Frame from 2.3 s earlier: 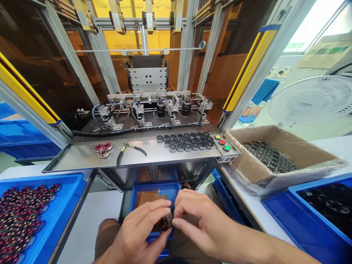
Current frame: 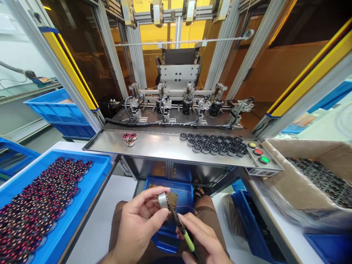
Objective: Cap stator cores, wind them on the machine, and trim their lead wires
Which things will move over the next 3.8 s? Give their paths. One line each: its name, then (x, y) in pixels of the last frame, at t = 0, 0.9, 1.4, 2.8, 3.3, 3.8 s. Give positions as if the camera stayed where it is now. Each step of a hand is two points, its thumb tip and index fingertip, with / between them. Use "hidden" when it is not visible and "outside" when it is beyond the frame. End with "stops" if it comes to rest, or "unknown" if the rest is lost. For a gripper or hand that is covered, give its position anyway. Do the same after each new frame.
copper-wound stator: (163, 201) (165, 206) (169, 211) (168, 213) (165, 217) (146, 213)
left hand: (167, 207)/(165, 192) (162, 209)/(166, 203) (166, 217)/(169, 210) (161, 222)/(163, 215) (162, 222)/(162, 213) (148, 223)/(137, 203)

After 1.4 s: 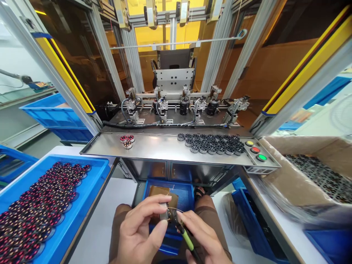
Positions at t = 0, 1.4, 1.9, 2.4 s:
copper-wound stator: (166, 214) (165, 216) (163, 220) (144, 217)
left hand: (163, 220)/(166, 213) (158, 225)/(159, 219) (160, 225)/(158, 217) (146, 227)/(134, 207)

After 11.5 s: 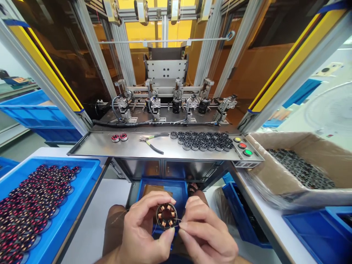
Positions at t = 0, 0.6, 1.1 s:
copper-wound stator: (167, 216) (171, 223) (171, 220)
left hand: (170, 225)/(175, 203) (175, 244)/(179, 215) (181, 237)/(175, 207)
right hand: (185, 229)/(181, 232) (179, 262)/(173, 233) (190, 227)/(185, 225)

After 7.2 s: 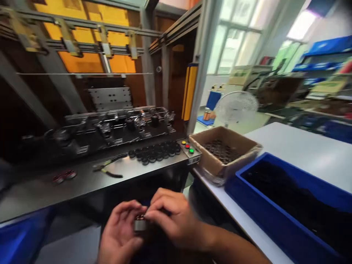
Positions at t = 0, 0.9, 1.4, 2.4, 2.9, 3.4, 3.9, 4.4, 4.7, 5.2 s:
green-handled cutting pliers: (108, 166) (108, 166) (108, 166) (108, 166) (108, 166) (108, 166) (104, 173) (117, 187) outside outside
copper-wound stator: (141, 224) (118, 232) (130, 235) (124, 241) outside outside outside outside outside outside
left hand: (136, 247)/(131, 212) (120, 250)/(119, 226) (134, 252)/(129, 225) (124, 249)/(129, 227) outside/(117, 257) outside outside outside outside/(55, 262) outside/(67, 259)
right hand: (143, 216)/(145, 222) (135, 227)/(118, 248) (138, 239)/(133, 222) (140, 247)/(144, 231) (140, 237)/(138, 234) (108, 243)/(110, 250) (102, 184)/(99, 172) (110, 201)/(105, 196) outside outside

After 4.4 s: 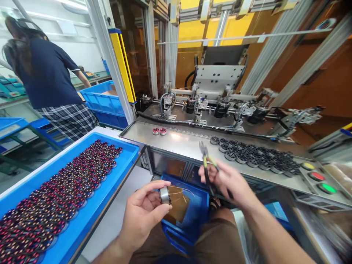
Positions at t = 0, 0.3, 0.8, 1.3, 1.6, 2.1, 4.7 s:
green-handled cutting pliers: (210, 164) (201, 235) (202, 235) (202, 236) (201, 237) (204, 236) (216, 220)
copper-wound stator: (164, 195) (179, 196) (184, 201) (184, 201) (185, 203) (187, 209) (181, 207)
left hand: (169, 205)/(165, 186) (181, 207)/(177, 188) (187, 212)/(183, 192) (182, 207)/(184, 198) (183, 208)/(185, 200) (184, 215)/(187, 206) (180, 217)/(175, 199)
right hand: (211, 174)/(199, 164) (200, 261)/(195, 221) (209, 252)/(197, 216) (204, 257)/(195, 217) (204, 255)/(193, 217) (209, 255)/(200, 216) (220, 235)/(206, 208)

